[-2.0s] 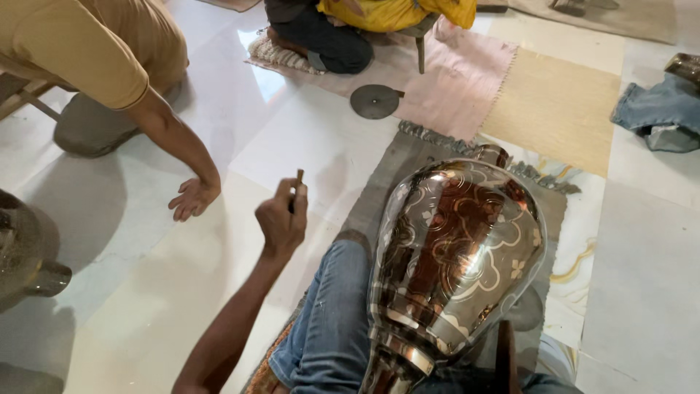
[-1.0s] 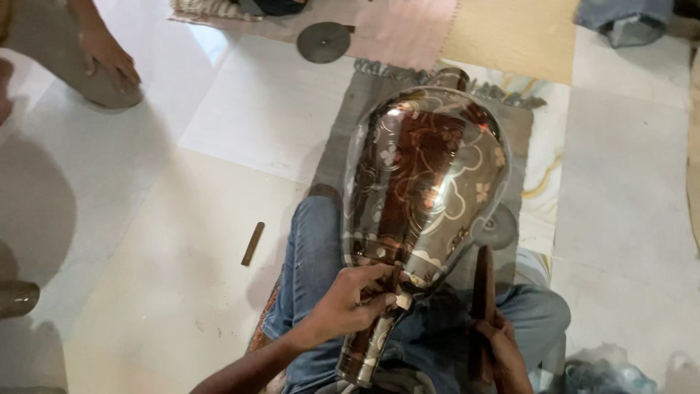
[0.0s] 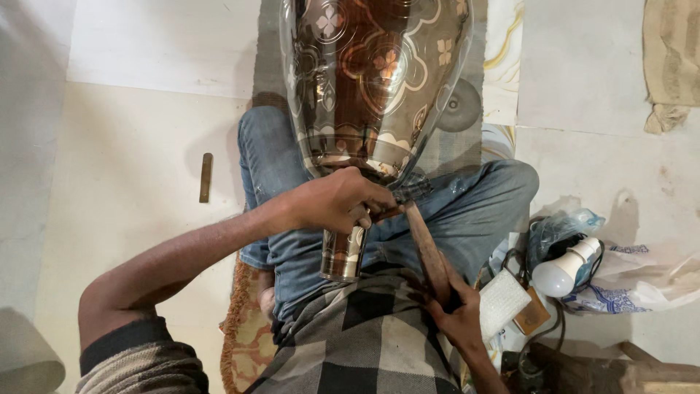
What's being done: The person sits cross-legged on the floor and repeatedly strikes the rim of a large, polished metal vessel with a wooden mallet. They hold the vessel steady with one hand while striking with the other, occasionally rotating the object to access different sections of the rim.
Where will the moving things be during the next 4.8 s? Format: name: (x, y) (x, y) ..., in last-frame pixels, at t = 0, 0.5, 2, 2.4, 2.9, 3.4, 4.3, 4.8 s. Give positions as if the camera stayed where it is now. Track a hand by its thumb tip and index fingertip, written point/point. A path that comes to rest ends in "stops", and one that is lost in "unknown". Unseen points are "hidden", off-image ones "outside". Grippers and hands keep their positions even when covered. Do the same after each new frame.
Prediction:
large engraved metal vessel: (372, 77) (357, 72) (400, 42) (415, 43) (421, 50) (422, 53) (387, 52) (369, 63)
wooden mallet stick: (431, 260) (419, 265) (443, 176) (441, 154) (412, 145) (397, 164) (428, 194) (416, 226)
small metal chisel: (387, 212) (378, 220) (382, 181) (373, 188) (362, 201) (358, 217) (386, 200) (378, 199)
left hand: (361, 215)/(388, 212) (349, 226)/(386, 216) (358, 208)/(384, 171) (367, 212)/(377, 182) (367, 224)/(370, 199) (374, 220)/(357, 210) (366, 211)/(389, 189) (348, 220)/(382, 190)
right hand: (422, 292)/(437, 247) (424, 310)/(433, 259) (480, 221)/(465, 166) (489, 176)/(431, 139) (459, 167)/(395, 120) (447, 180)/(368, 149) (416, 232)/(424, 191) (408, 260)/(417, 213)

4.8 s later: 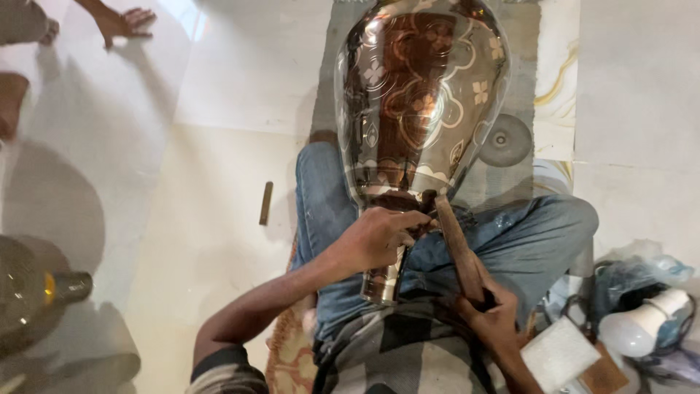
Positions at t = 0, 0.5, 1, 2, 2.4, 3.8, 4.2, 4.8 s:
large engraved metal vessel: (419, 109) (409, 95) (401, 90) (382, 87) (376, 85) (370, 61) stops
wooden mallet stick: (462, 256) (459, 260) (466, 263) (464, 271) (468, 273) (468, 203) (450, 164) (418, 140)
small metal chisel: (424, 227) (420, 218) (421, 213) (405, 214) (398, 214) (372, 175) (361, 170) (350, 174)
left hand: (395, 244)/(428, 219) (396, 226)/(429, 212) (396, 218)/(434, 208) (381, 211)/(404, 210) (375, 212)/(392, 209) (343, 190)/(378, 167) (335, 185)/(361, 166) (325, 197)/(349, 164)
right hand: (453, 289)/(463, 244) (449, 294)/(465, 246) (454, 299)/(475, 256) (449, 308)/(472, 267) (448, 306)/(471, 266) (448, 245)/(467, 201) (449, 213)/(454, 162) (431, 187)/(425, 131)

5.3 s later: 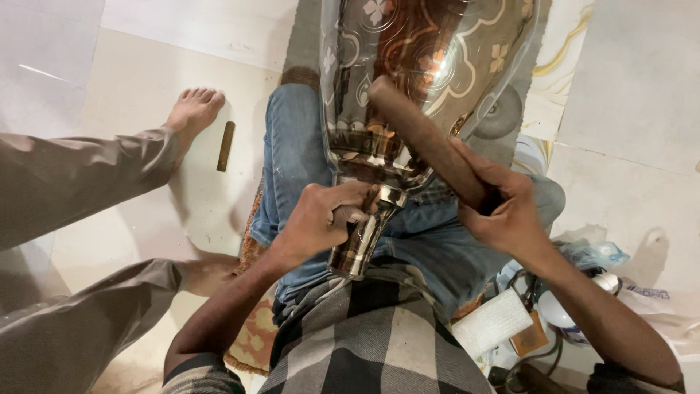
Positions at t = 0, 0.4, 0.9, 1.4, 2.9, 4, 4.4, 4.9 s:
large engraved metal vessel: (418, 77) (430, 70) (436, 65) (441, 62) (446, 59) (449, 29) (453, 20) (450, 19)
wooden mallet stick: (435, 149) (418, 139) (408, 150) (420, 146) (395, 148) (380, 171) (314, 178) (387, 138)
left hand: (348, 218)/(372, 187) (344, 219)/(365, 180) (349, 225)/(366, 184) (355, 216)/(365, 185) (364, 215)/(360, 199) (367, 228)/(365, 210) (369, 222)/(367, 205) (367, 220)/(367, 201)
right hand: (468, 210)/(440, 155) (461, 183)/(422, 132) (464, 176)/(404, 138) (457, 159)/(396, 126) (453, 172)/(389, 145) (454, 198)/(375, 147) (433, 209)/(327, 138) (435, 164)/(365, 121)

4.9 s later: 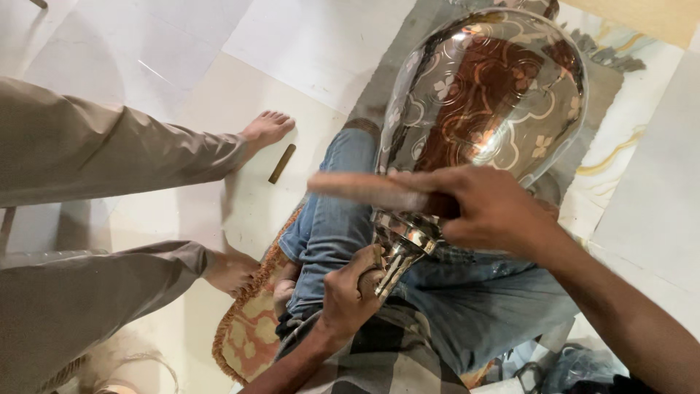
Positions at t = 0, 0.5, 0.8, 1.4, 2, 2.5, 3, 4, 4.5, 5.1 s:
large engraved metal vessel: (479, 118) (474, 149) (468, 152) (454, 172) (448, 177) (444, 197) (449, 198) (457, 201) (449, 198) (450, 197)
wooden mallet stick: (405, 197) (408, 217) (434, 261) (450, 292) (479, 292) (449, 320) (461, 298) (476, 324) (486, 330) (501, 299)
small metal chisel: (380, 257) (383, 267) (383, 262) (382, 251) (425, 265) (428, 272) (417, 273) (441, 281) (440, 284) (428, 268)
left hand: (373, 263)/(378, 246) (375, 276)/(380, 259) (371, 291)/(379, 263) (370, 261)/(394, 244) (406, 263)/(436, 256) (396, 277)/(434, 263) (399, 279)/(421, 262) (409, 284)/(452, 273) (403, 284)/(444, 274) (395, 278)/(429, 258)
right hand: (441, 229)/(390, 179) (461, 259)/(415, 208) (476, 285)/(420, 243) (436, 327)/(458, 290) (445, 319)/(467, 293) (428, 343)/(460, 314) (464, 341)/(485, 309) (468, 363)/(490, 324) (461, 356)/(489, 320) (484, 341)/(507, 306)

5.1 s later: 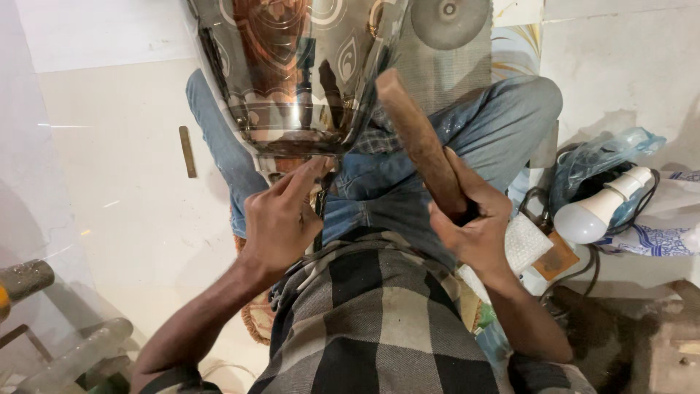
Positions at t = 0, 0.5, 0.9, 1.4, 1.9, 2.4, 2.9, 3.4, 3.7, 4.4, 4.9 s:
large engraved metal vessel: (295, 63) (298, 59) (299, 57) (308, 56) (313, 54) (317, 58) (316, 56) (316, 51) (308, 53) (303, 62) (301, 55)
wooden mallet stick: (427, 151) (394, 154) (402, 159) (394, 149) (428, 180) (444, 183) (441, 195) (418, 203) (422, 191) (431, 204) (423, 190)
small metal chisel: (329, 169) (299, 181) (294, 181) (317, 166) (355, 167) (351, 169) (359, 171) (355, 175) (347, 165) (349, 177) (351, 171)
left hand: (302, 204)/(320, 158) (299, 209)/(283, 167) (297, 197)/(282, 171) (309, 204)/(307, 160) (316, 205)/(352, 157) (308, 204)/(343, 157) (317, 193)/(356, 160) (325, 193)/(355, 161) (311, 195)/(346, 152) (308, 186)/(346, 167) (301, 192)/(343, 163)
right hand: (432, 210)/(434, 157) (432, 172)/(378, 136) (439, 176)/(382, 136) (447, 192)/(413, 145) (438, 217)/(441, 161) (439, 223)/(455, 169) (440, 233)/(449, 179) (434, 238)/(441, 182) (426, 226)/(432, 171) (420, 230)/(430, 173) (421, 221)/(432, 174)

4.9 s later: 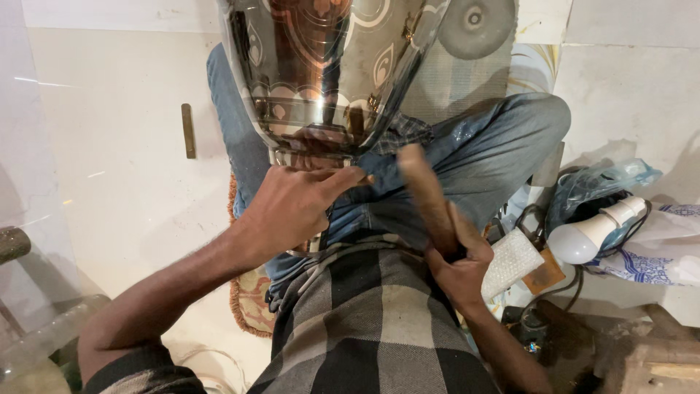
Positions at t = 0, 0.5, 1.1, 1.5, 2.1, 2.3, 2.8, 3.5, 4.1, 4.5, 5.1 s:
large engraved metal vessel: (328, 61) (328, 60) (321, 49) (312, 39) (311, 29) (320, 28) (320, 37) (326, 50) (318, 55) (323, 53) (312, 49)
wooden mallet stick: (431, 206) (473, 169) (396, 152) (371, 139) (354, 146) (402, 158) (414, 149) (418, 219) (414, 229) (433, 213) (369, 137)
small metal chisel: (364, 181) (345, 169) (313, 176) (288, 181) (258, 189) (299, 174) (316, 167) (355, 185) (347, 198) (351, 189) (298, 177)
left hand: (312, 196)/(358, 173) (308, 206)/(338, 160) (301, 206)/(288, 164) (290, 204)/(268, 172) (271, 192)/(247, 180) (302, 177)/(295, 158) (294, 204)/(308, 157) (305, 197)/(352, 178) (308, 199)/(358, 183) (309, 198)/(355, 179) (293, 210)/(277, 159)
right hand: (425, 235)/(442, 192) (442, 222)/(447, 192) (439, 160)/(379, 126) (437, 155)/(355, 132) (413, 184)/(376, 125) (380, 205)/(400, 150) (413, 210)/(427, 149) (418, 260)/(430, 211) (419, 254)/(434, 218) (426, 248)/(441, 209) (430, 189)/(382, 133)

